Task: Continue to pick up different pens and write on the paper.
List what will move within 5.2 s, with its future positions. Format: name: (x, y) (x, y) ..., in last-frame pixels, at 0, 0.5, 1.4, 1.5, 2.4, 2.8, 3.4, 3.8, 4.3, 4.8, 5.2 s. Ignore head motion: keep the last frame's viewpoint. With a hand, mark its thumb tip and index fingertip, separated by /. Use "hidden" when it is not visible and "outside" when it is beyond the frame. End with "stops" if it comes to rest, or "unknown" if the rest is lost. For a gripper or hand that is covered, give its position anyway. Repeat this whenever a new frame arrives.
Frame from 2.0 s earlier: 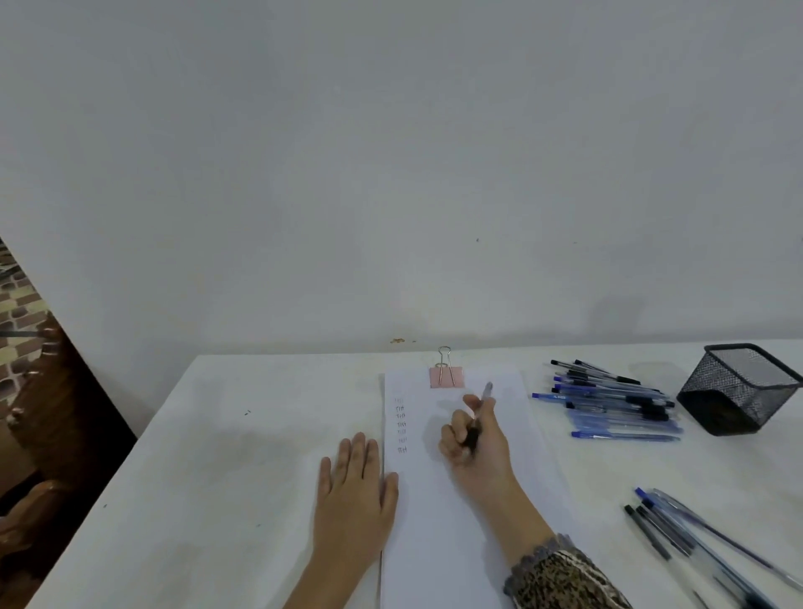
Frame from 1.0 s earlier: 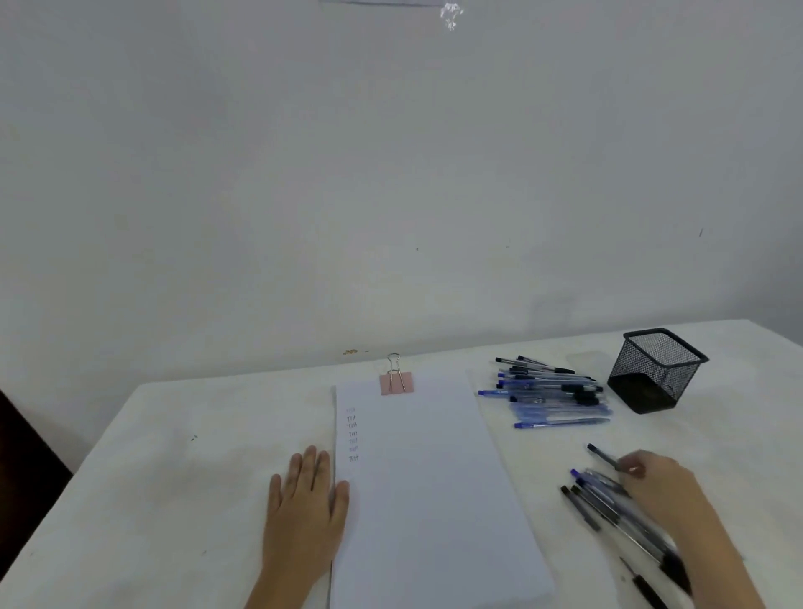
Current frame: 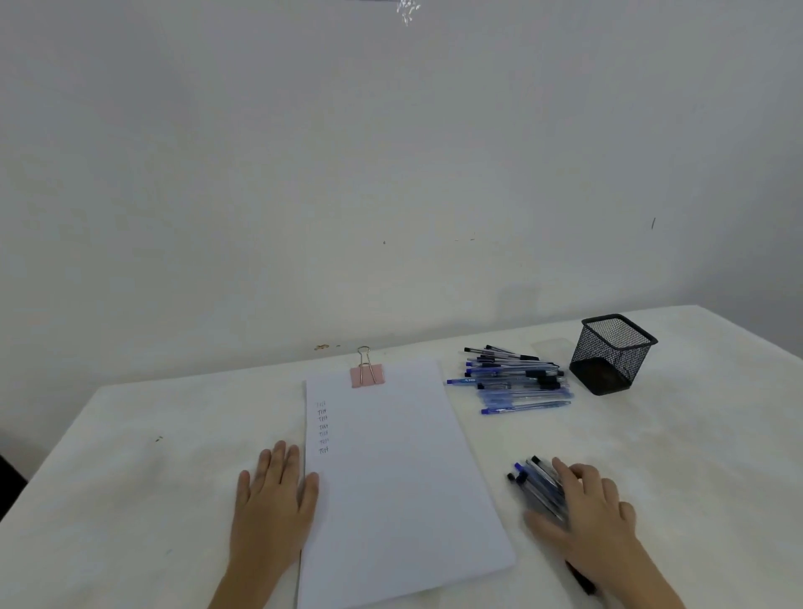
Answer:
blue retractable pen: (524, 407) (524, 407) (471, 374) (454, 384) (351, 416) (343, 425) (343, 425) (346, 424) (370, 417) (398, 439) (476, 393)
right hand: (523, 499)/(552, 446) (523, 450)/(547, 447) (461, 343)/(455, 367) (480, 335)/(454, 378) (331, 427)/(346, 425) (328, 438)/(345, 433) (331, 438)/(348, 434) (336, 434)/(352, 434) (381, 383)/(379, 421) (426, 408)/(409, 412) (485, 396)/(470, 395)

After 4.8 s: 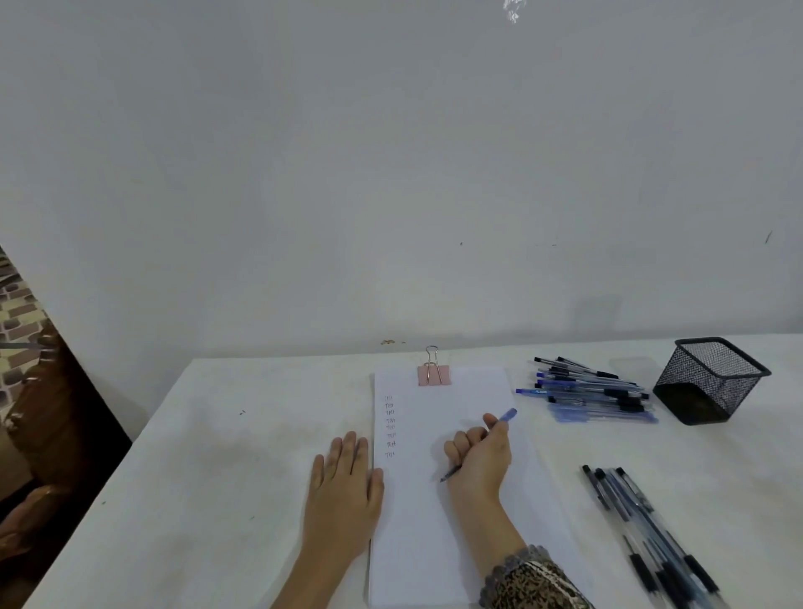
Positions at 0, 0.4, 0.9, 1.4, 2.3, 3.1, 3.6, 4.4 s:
blue retractable pen: (479, 445) (565, 408) (662, 522) stops
light blue capped pen: (602, 418) (602, 418) (602, 418) (602, 419) (419, 456) (436, 442) (421, 442) (435, 425)
left hand: (372, 475)/(358, 425) (377, 471)/(360, 433) (373, 476)/(357, 427) (375, 468)/(360, 428) (393, 463)/(381, 440) (384, 460)/(388, 454) (377, 459)/(383, 450) (378, 492)/(367, 432)
right hand: (497, 415)/(480, 418) (563, 411)/(545, 408) (655, 489)/(655, 494) (571, 415)/(569, 405) (400, 457)/(391, 443) (471, 416)/(469, 423) (438, 433)/(439, 433) (405, 444)/(422, 439)

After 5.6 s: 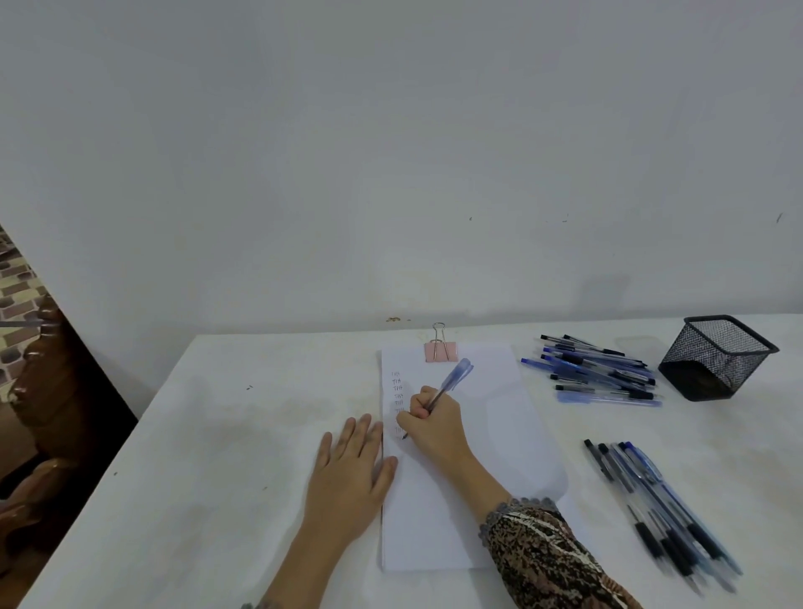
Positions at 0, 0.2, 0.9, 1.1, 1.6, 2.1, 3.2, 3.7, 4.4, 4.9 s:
light blue capped pen: (438, 398) (440, 399) (470, 397) (478, 392) (475, 393) (475, 428) (468, 421) (549, 404) (671, 479) (674, 481)
left hand: (391, 461)/(376, 408) (392, 460)/(376, 408) (390, 459)/(376, 406) (390, 463)/(375, 406) (408, 446)/(398, 400) (424, 442)/(425, 448) (421, 449)/(424, 434) (400, 438)/(393, 405) (401, 448)/(377, 407) (395, 447)/(378, 409)
right hand: (407, 417)/(428, 420) (407, 416)/(428, 420) (428, 411)/(459, 410) (464, 366)/(465, 407) (450, 400)/(437, 387) (428, 436)/(468, 445) (468, 407)/(452, 426) (534, 398)/(541, 396) (656, 470)/(658, 467) (574, 399)/(575, 390)

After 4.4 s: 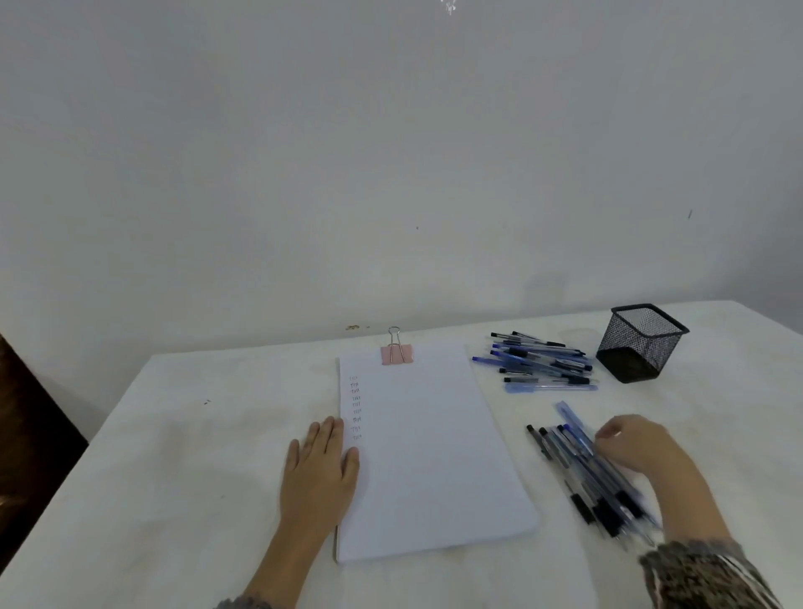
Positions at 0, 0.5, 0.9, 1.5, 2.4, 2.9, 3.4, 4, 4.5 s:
light blue capped pen: (551, 388) (547, 389) (513, 347) (410, 432) (395, 422) (395, 419) (422, 379) (386, 407) (387, 406)
left hand: (354, 445)/(334, 410) (350, 445)/(334, 412) (353, 439)/(339, 407) (363, 448)/(361, 437) (357, 442)/(360, 440) (356, 436)/(359, 434) (344, 453)/(329, 417) stops
right hand: (593, 447)/(594, 443) (519, 389)/(520, 380) (502, 336)/(498, 326) (363, 454)/(373, 447) (406, 396)/(395, 419) (394, 410)/(399, 408) (388, 375)/(386, 380) (361, 431)/(376, 430) (363, 428)/(379, 429)

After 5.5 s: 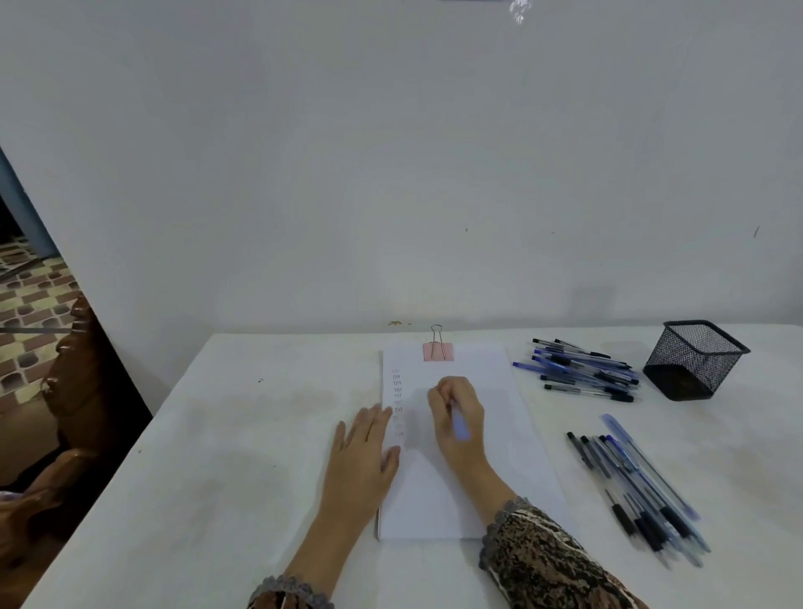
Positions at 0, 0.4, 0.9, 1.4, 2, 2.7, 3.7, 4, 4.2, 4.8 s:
light blue capped pen: (458, 417) (459, 410) (453, 409) (466, 420) (498, 383) (471, 413) (467, 435) (625, 425) (639, 455) hidden
left hand: (397, 438)/(390, 404) (437, 421)/(445, 418) (437, 420)/(416, 449) (431, 432)/(429, 452) (416, 423)/(428, 437) (430, 445)/(431, 439) (440, 450)/(432, 424) (402, 439)/(393, 426) (406, 438)/(393, 418) (405, 438)/(393, 409)
right hand: (435, 391)/(443, 406) (453, 408)/(457, 404) (442, 405)/(448, 404) (437, 417)/(439, 419) (481, 380)/(478, 380) (477, 397)/(475, 402) (471, 425)/(459, 428) (630, 427)/(627, 430) (639, 453)/(633, 450) (579, 387)/(565, 384)

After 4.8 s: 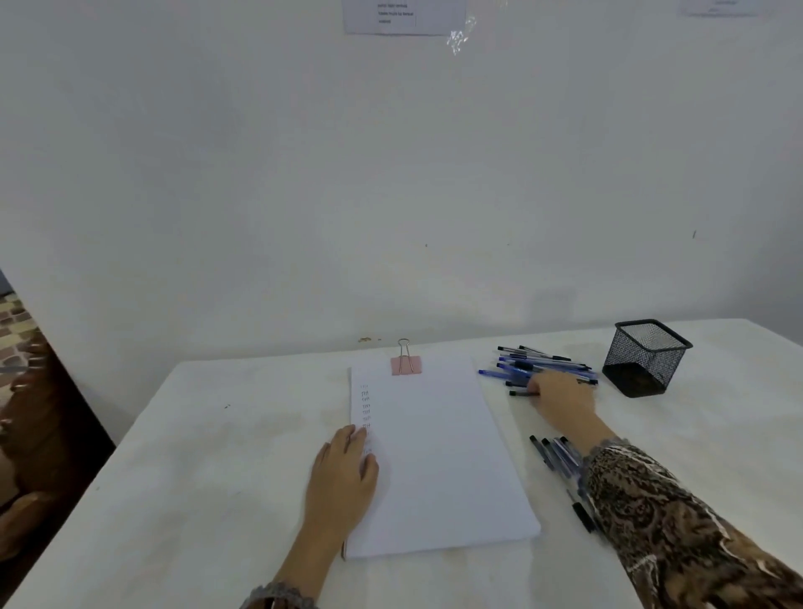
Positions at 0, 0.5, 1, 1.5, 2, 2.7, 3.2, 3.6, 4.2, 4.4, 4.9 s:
clear pen with black grip: (552, 394) (558, 404) (532, 363) (440, 389) (407, 403) (392, 424) (397, 423) (399, 422) (403, 421) (430, 414) (452, 402)
left hand: (369, 453)/(361, 425) (368, 453)/(362, 430) (370, 449)/(364, 426) (357, 445)/(354, 417) (349, 454)/(344, 419) stops
right hand: (541, 390)/(528, 388) (546, 398)/(538, 399) (523, 357)/(511, 358) (493, 351)/(457, 354) (381, 404)/(394, 402) (373, 435)/(393, 429) (378, 432)/(395, 434) (379, 432)/(397, 433) (385, 431)/(404, 429) (425, 387)/(429, 419) (456, 372)/(445, 371)

